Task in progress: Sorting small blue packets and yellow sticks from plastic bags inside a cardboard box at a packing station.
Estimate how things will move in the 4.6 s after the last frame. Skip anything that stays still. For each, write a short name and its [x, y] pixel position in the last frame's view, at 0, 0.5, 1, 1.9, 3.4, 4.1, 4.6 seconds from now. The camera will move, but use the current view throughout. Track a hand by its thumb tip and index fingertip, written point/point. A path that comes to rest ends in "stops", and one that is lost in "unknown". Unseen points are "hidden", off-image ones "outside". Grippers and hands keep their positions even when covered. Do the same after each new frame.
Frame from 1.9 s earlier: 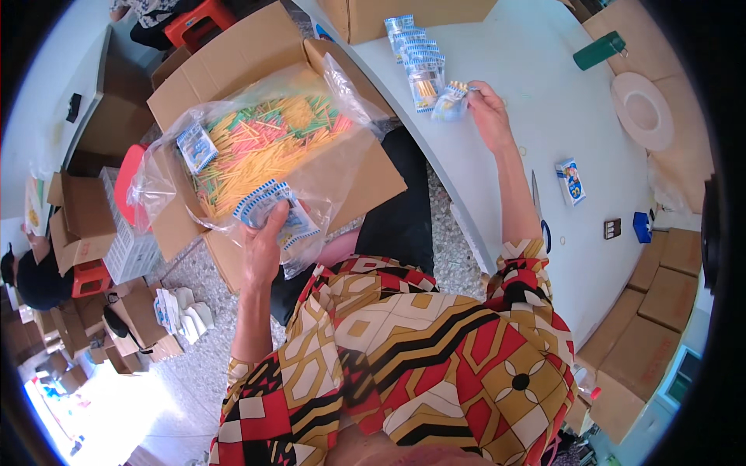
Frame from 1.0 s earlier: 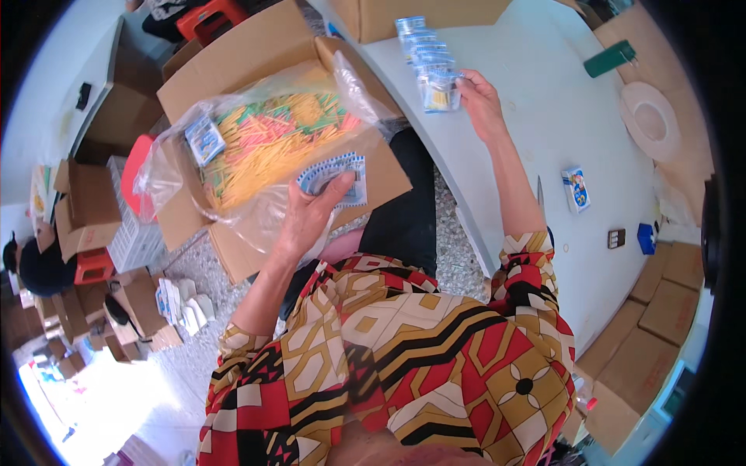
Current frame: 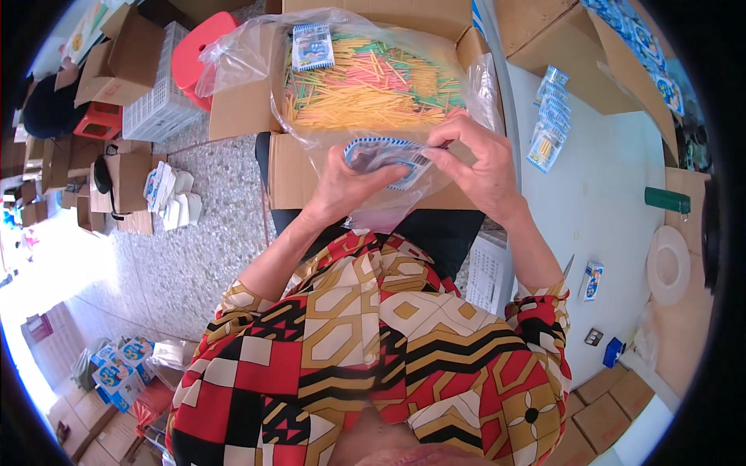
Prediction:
small blue-striped packet: [402, 161] [390, 169] [376, 164] [326, 193] [288, 156] [292, 160] [298, 161]
small blue-striped packet: [368, 155] [343, 166] [327, 170] [299, 194] [250, 170] [253, 174] [258, 175]
left hand: [401, 170]/[398, 157] [374, 184]/[370, 167] [362, 182]/[361, 165] [332, 200]/[326, 190] [282, 172]/[279, 157] [285, 176]/[284, 162] [289, 178]/[289, 163]
right hand: [430, 156]/[436, 146] [397, 171]/[398, 153] [382, 165]/[378, 143] [330, 205]/[324, 200] [345, 63]/[357, 55] [339, 66]/[336, 60] [345, 59]/[341, 57]

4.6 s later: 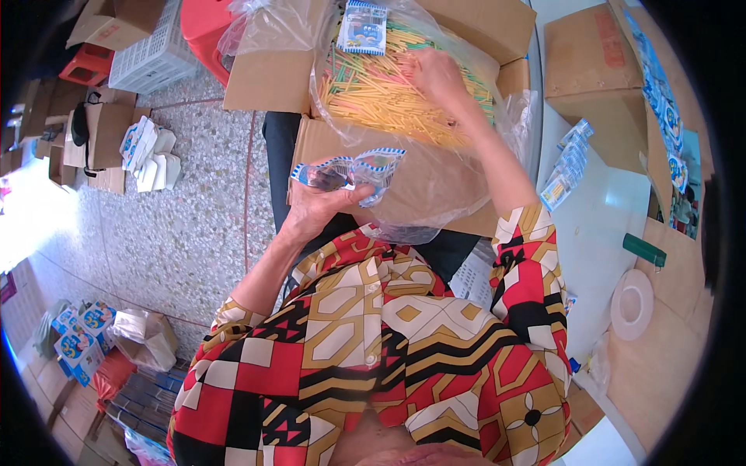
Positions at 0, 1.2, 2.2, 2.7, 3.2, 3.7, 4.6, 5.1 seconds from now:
small blue-striped packet: [379, 172] [431, 174] [459, 128] [429, 128] [443, 153] [430, 152] [398, 145] [421, 158]
small blue-striped packet: [324, 175] [383, 175] [414, 128] [379, 133] [391, 151] [377, 151] [339, 152] [365, 162]
bunch of yellow and pink sticks: [408, 70] [505, 157] [469, 125] [438, 126] [456, 147] [439, 148] [404, 139] [424, 167]
single yellow stick: hidden [498, 122] [459, 232] [435, 208] [579, 187] hidden hidden hidden
single yellow stick: hidden hidden hidden hidden hidden hidden [434, 69] [463, 140]
left hand: [366, 189]/[364, 170] [422, 196]/[412, 181] [457, 158]/[456, 130] [428, 152]/[428, 131] [433, 172]/[428, 145] [424, 171]/[420, 148] [383, 164]/[383, 139] [410, 179]/[408, 158]
right hand: [421, 65]/[416, 61] [483, 178]/[482, 167] [513, 126]/[510, 110] [443, 205]/[445, 196] [552, 159]/[566, 125] [498, 141]/[486, 122] [446, 72]/[443, 67] [474, 148]/[470, 132]

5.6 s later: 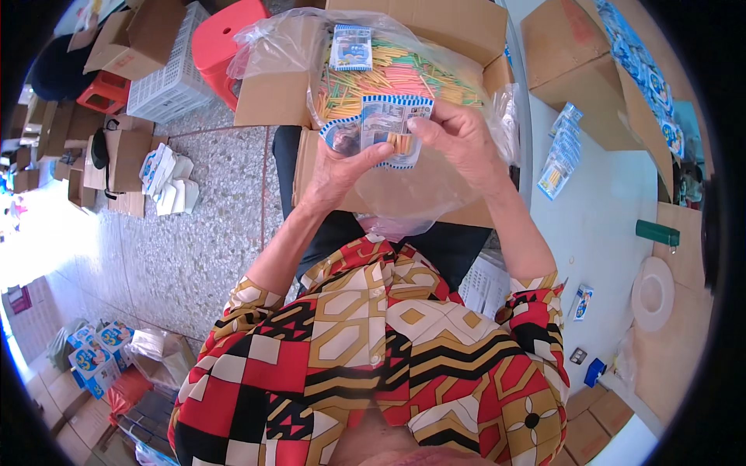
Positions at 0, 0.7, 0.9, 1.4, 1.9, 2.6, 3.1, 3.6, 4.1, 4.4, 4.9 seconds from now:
small blue-striped packet: [394, 130] [559, 180] [546, 175] [554, 179] stops
small blue-striped packet: [343, 135] [444, 158] [428, 164] [404, 162] [394, 171] [388, 176] [358, 173] [326, 154] [328, 157] [333, 161] [341, 162]
bunch of yellow and pink sticks: [397, 142] [561, 185] [548, 178] hidden hidden hidden hidden hidden hidden hidden hidden
bunch of mostly pink sticks: hidden hidden hidden hidden hidden hidden hidden hidden hidden [382, 80] [409, 107]
left hand: [390, 150]/[386, 120] [455, 159]/[458, 163] [442, 164]/[445, 161] [420, 168]/[418, 158] [403, 185]/[392, 179] [389, 183]/[387, 177] [367, 172]/[362, 171] [331, 156]/[325, 158] [331, 160]/[325, 159] [337, 166]/[337, 152] [349, 166]/[348, 154]
right hand: [414, 123]/[406, 125] [576, 180]/[568, 180] [564, 176]/[560, 173] [554, 164]/[559, 151] [417, 184]/[418, 174] [408, 185]/[401, 176] [374, 160]/[370, 148] [390, 76]/[378, 64] [381, 74]/[377, 71] [384, 77]/[383, 71] [402, 112]/[406, 114]

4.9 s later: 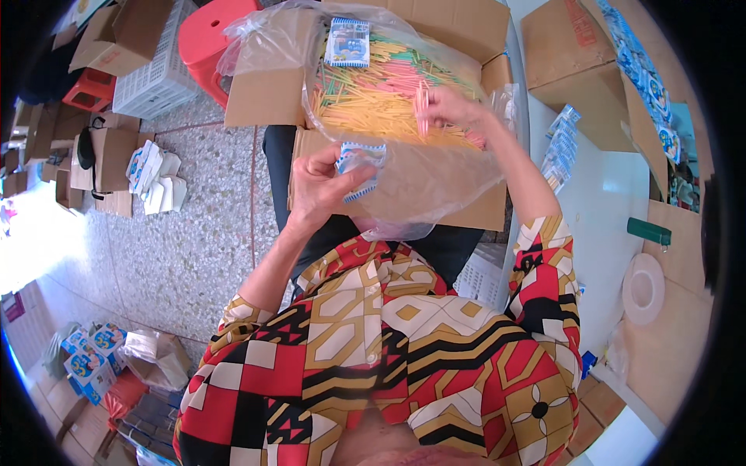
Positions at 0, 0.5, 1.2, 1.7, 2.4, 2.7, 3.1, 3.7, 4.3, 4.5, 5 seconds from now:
small blue-striped packet: [361, 169] [406, 174] [428, 165] [452, 140] [484, 142] [514, 140] [579, 209] [576, 199] [581, 192] [580, 193] [583, 201]
stack of filled blue packets: [562, 142] [562, 142] [562, 142] [562, 142] [562, 142] [562, 142] [562, 142] [562, 142] [570, 156] [569, 160] [566, 174]
bunch of mostly pink sticks: [422, 111] [479, 128] [465, 137] [488, 113] [483, 154] [511, 153] [552, 181] [575, 199] [581, 193] [581, 194] hidden
left hand: [369, 174]/[368, 160] [406, 179]/[398, 177] [429, 175]/[424, 170] [451, 147]/[456, 142] [470, 126]/[483, 139] [508, 128]/[515, 140] [574, 214]/[571, 210] [584, 170]/[576, 146] [594, 150]/[590, 147] [595, 154]/[591, 156] [590, 204]/[590, 175]
right hand: [415, 115]/[419, 118] [468, 142]/[465, 139] [453, 158]/[460, 154] [495, 105]/[467, 107] [533, 120]/[508, 84] [543, 153]/[542, 118] [581, 216]/[576, 209] [580, 202]/[583, 201] [585, 196]/[588, 194] [585, 197]/[588, 195] [584, 203]/[588, 201]

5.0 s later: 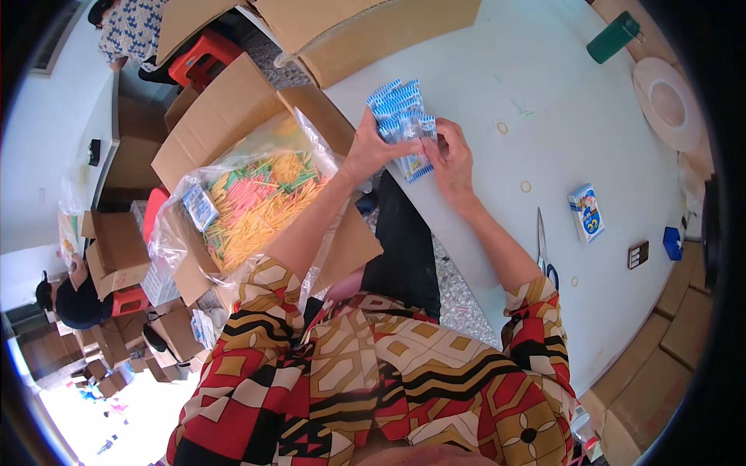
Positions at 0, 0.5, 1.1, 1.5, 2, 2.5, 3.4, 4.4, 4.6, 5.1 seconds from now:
small blue-striped packet: [414, 148] [424, 168] [436, 187] [439, 181] [453, 172] [451, 160] [454, 178] [436, 235] [434, 294] hidden
stack of filled blue packets: [401, 119] [424, 147] [438, 165] [439, 162] [451, 155] [450, 144] [453, 164] [452, 189] [460, 239] [485, 160]
left hand: [418, 146]/[394, 105] [431, 173]/[417, 131] [405, 152]/[426, 140] [384, 131]/[435, 130] [402, 127]/[446, 121] [406, 116]/[449, 115] [454, 213]/[449, 131] [442, 274]/[477, 195] [425, 325]/[508, 269] [434, 166]/[540, 192]
right hand: [426, 142]/[432, 132] [432, 171]/[446, 115] [427, 198]/[440, 153] [435, 191]/[453, 141] [434, 181]/[446, 133] [436, 175]/[451, 127] [445, 193]/[453, 146] [507, 255]/[452, 103] [524, 304]/[410, 140] [513, 233]/[488, 173]

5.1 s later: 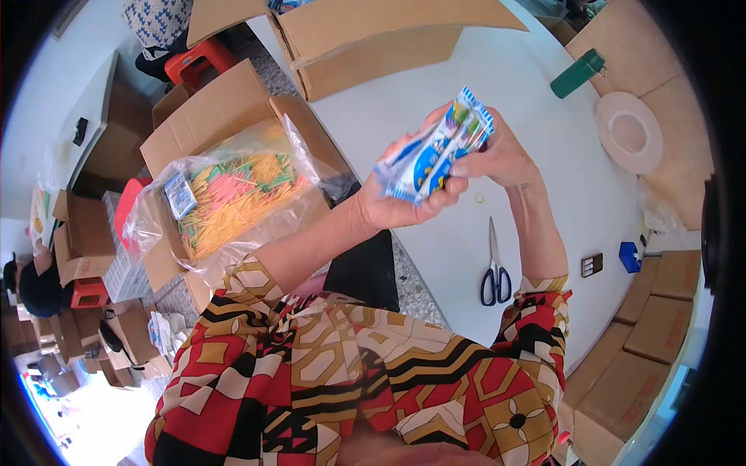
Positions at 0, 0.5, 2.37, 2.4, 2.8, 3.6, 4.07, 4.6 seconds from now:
stack of filled blue packets: [436, 149] [447, 110] outside outside outside outside outside outside
left hand: [398, 128]/[466, 147] [428, 135]/[402, 64] outside outside outside outside outside outside
right hand: [449, 169]/[432, 137] [462, 108]/[449, 93] outside outside outside outside outside outside

